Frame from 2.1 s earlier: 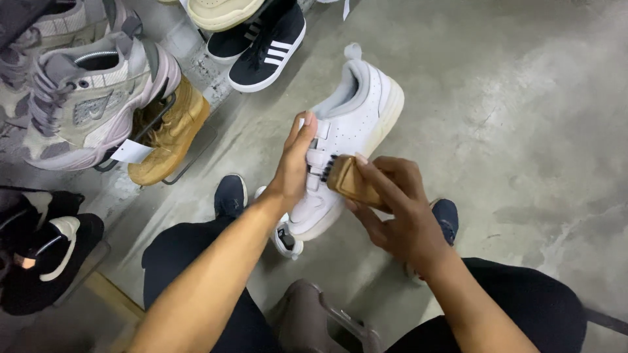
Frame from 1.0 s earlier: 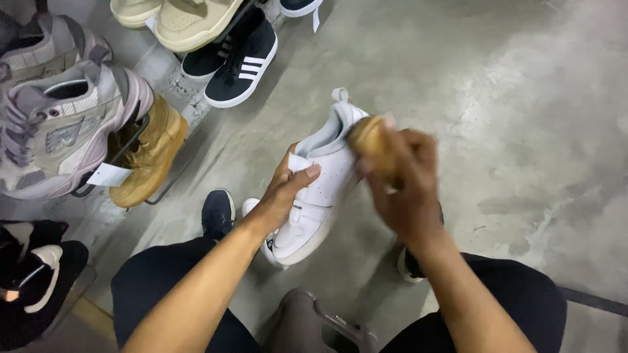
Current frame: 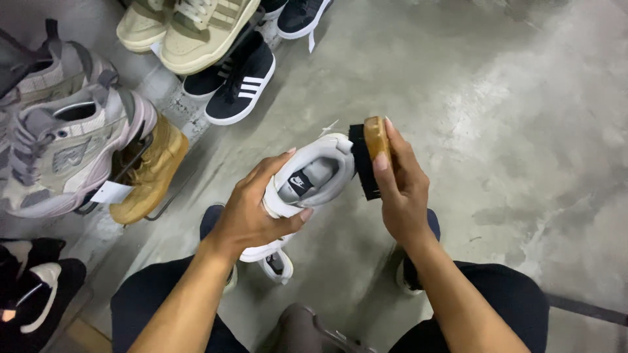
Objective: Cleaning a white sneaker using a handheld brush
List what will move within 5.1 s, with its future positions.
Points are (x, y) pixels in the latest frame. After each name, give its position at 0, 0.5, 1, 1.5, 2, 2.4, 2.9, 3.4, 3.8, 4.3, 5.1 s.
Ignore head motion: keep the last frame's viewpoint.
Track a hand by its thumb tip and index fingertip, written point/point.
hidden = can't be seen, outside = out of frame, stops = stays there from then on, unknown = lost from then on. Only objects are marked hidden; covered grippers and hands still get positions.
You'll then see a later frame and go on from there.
white strap sneaker: (299, 191) (279, 210) (257, 218) (261, 220) (269, 219) (280, 208) (287, 202) (286, 200) (286, 195) (289, 192) (279, 198)
wooden brush with black bristles: (371, 157) (340, 173) (319, 176) (322, 172) (313, 167) (330, 158) (324, 156) (302, 174) (303, 174) (315, 168) (326, 165)
left hand: (309, 218)/(294, 152) (285, 238)/(277, 179) (263, 237)/(247, 181) (269, 222)/(254, 179) (274, 214)/(267, 179) (278, 202)/(272, 172) (289, 187)/(286, 163) (282, 186)/(282, 163) (285, 176)/(285, 154) (282, 177)/(278, 156) (274, 181)/(270, 155)
right hand: (381, 156)/(389, 121) (342, 165)/(345, 140) (317, 163)/(322, 148) (321, 159)/(329, 141) (309, 173)/(321, 139) (324, 161)/(343, 130) (320, 165)/(333, 130) (294, 189)/(310, 150) (296, 190)/(311, 152) (306, 182)/(325, 143) (321, 179)/(335, 142)

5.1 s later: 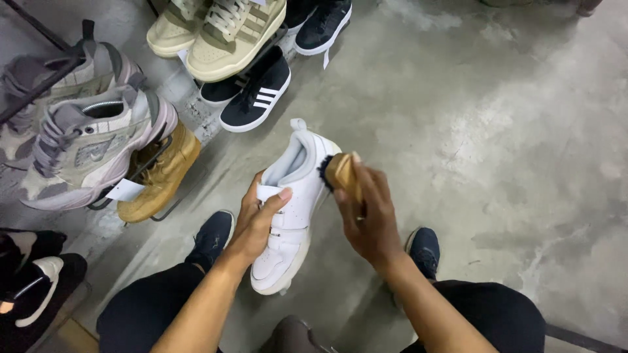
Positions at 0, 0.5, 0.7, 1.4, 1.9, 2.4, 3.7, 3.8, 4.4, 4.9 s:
white strap sneaker: (296, 209) (291, 207) (298, 214) (304, 217) (309, 213) (314, 215) (308, 196) (308, 193) (296, 196) (303, 196)
wooden brush with black bristles: (343, 179) (350, 180) (370, 171) (358, 194) (353, 208) (347, 207) (342, 176) (351, 163) (322, 180) (338, 168)
left hand: (294, 191)/(290, 166) (289, 188)/(290, 164) (296, 197)/(299, 173) (301, 197)/(305, 176) (306, 193)/(307, 174) (308, 187)/(309, 173) (292, 169)/(291, 160) (295, 168)/(294, 158) (285, 167)/(288, 159) (301, 169)/(296, 162)
right hand: (337, 193)/(354, 158) (348, 191)/(365, 159) (369, 177)/(388, 147) (359, 207)/(369, 175) (347, 222)/(359, 191) (339, 223)/(354, 189) (337, 191)/(352, 160) (346, 176)/(364, 145) (320, 199)/(327, 162) (333, 179)/(348, 142)

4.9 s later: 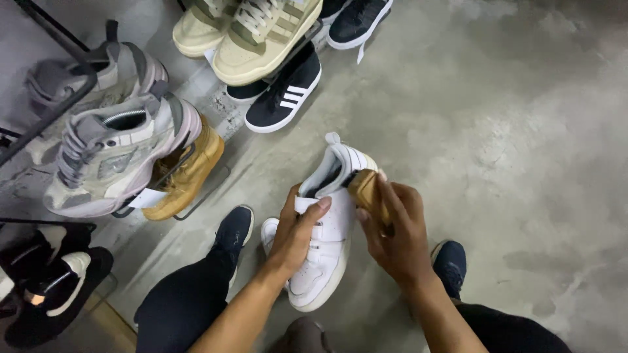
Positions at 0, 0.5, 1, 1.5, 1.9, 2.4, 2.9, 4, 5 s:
white strap sneaker: (329, 226) (334, 232) (335, 231) (332, 232) (332, 236) (337, 233) stops
wooden brush with black bristles: (370, 198) (379, 195) (391, 188) (391, 184) (385, 192) (397, 188) (406, 187) (398, 194) (392, 198)
left hand: (329, 199)/(323, 184) (351, 211)/(335, 189) (353, 211)/(337, 185) (348, 207)/(332, 182) (342, 209)/(335, 188) (356, 212)/(335, 185) (359, 215)/(337, 185) (357, 217)/(336, 190) (353, 216)/(338, 188)
right hand: (362, 208)/(384, 172) (375, 205)/(396, 169) (387, 197)/(411, 161) (387, 192)/(410, 159) (380, 202)/(404, 167) (392, 193)/(415, 162) (403, 189)/(424, 163) (393, 192)/(412, 166) (388, 209)/(405, 172)

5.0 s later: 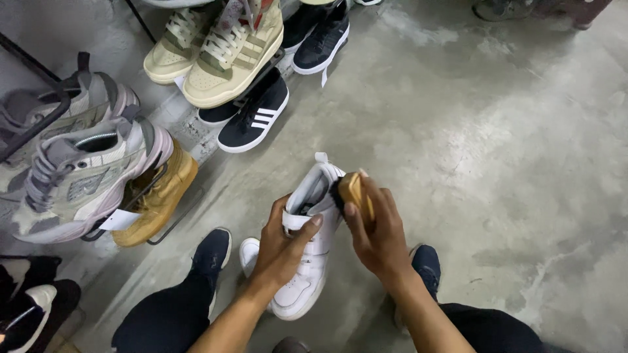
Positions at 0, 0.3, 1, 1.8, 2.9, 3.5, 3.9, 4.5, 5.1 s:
white strap sneaker: (307, 238) (311, 239) (307, 237) (307, 243) (304, 240) (300, 240) (302, 239) (304, 241) (295, 241)
wooden brush with black bristles: (353, 199) (366, 193) (349, 201) (353, 194) (356, 188) (352, 191) (357, 191) (351, 192) (344, 194)
left hand: (319, 217)/(305, 195) (326, 217)/(304, 193) (318, 216)/(306, 194) (319, 221)/(306, 196) (314, 226)/(300, 194) (311, 227)/(296, 197) (313, 224)/(295, 192) (323, 227)/(301, 196) (306, 218)/(293, 197)
right hand: (350, 209)/(363, 174) (361, 191)/(379, 168) (347, 212)/(359, 178) (360, 198)/(368, 166) (361, 187)/(369, 159) (359, 189)/(364, 161) (363, 187)/(371, 165) (352, 199)/(363, 167) (338, 208)/(352, 172)

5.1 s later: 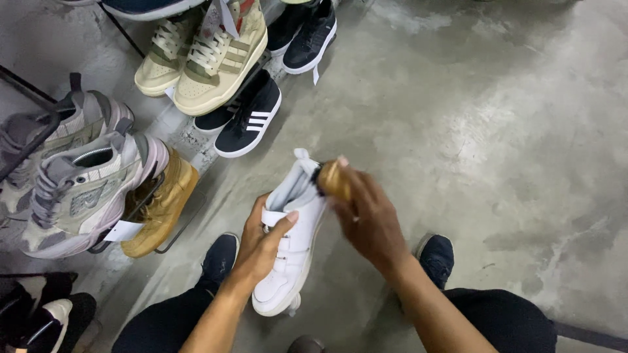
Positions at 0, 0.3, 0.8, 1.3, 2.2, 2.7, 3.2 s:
white strap sneaker: (290, 235) (297, 238) (300, 242) (301, 242) (284, 238) stops
wooden brush with black bristles: (336, 184) (334, 191) (335, 202) (335, 202) (325, 197) (340, 187) (344, 188)
left hand: (298, 212)/(287, 193) (305, 213)/(294, 194) (305, 216)/(293, 196) (311, 216)/(295, 196) (298, 216)/(279, 195) stops
right hand: (332, 199)/(341, 162) (326, 207)/(338, 166) (328, 220)/(344, 185) (327, 218)/(344, 185) (318, 215)/(334, 180) (332, 193)/(352, 165) (338, 187)/(356, 166)

